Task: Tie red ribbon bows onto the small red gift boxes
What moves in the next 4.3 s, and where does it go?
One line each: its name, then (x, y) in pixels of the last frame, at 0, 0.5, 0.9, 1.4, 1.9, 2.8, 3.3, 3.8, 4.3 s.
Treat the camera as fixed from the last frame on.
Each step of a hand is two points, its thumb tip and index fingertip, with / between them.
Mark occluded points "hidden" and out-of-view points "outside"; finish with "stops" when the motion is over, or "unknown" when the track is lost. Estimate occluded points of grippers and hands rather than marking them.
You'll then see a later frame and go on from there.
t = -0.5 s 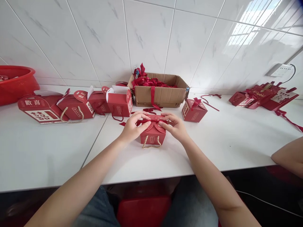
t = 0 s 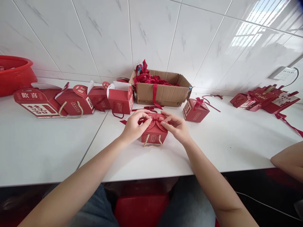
small red gift box with gold rope handle: (154, 131) (155, 131) (155, 131) (156, 131) (156, 132) (159, 134) stops
red satin ribbon: (156, 118) (157, 119) (157, 121) (158, 123) (165, 123) (167, 119) (165, 116) (162, 119) (162, 119)
left hand: (151, 119)/(150, 121) (151, 117)/(149, 120) (150, 118)/(148, 121) (150, 120)/(147, 122) (154, 125)/(157, 123) (171, 110)/(165, 115) (165, 107)/(162, 112) (161, 107)/(160, 112) (164, 107)/(162, 114)
right hand: (162, 123)/(163, 125) (163, 120)/(165, 124) (164, 121)/(167, 125) (165, 122)/(171, 124) (173, 122)/(175, 130) (171, 120)/(163, 114) (168, 116)/(166, 120) (163, 123)/(166, 125) (162, 120)/(160, 120)

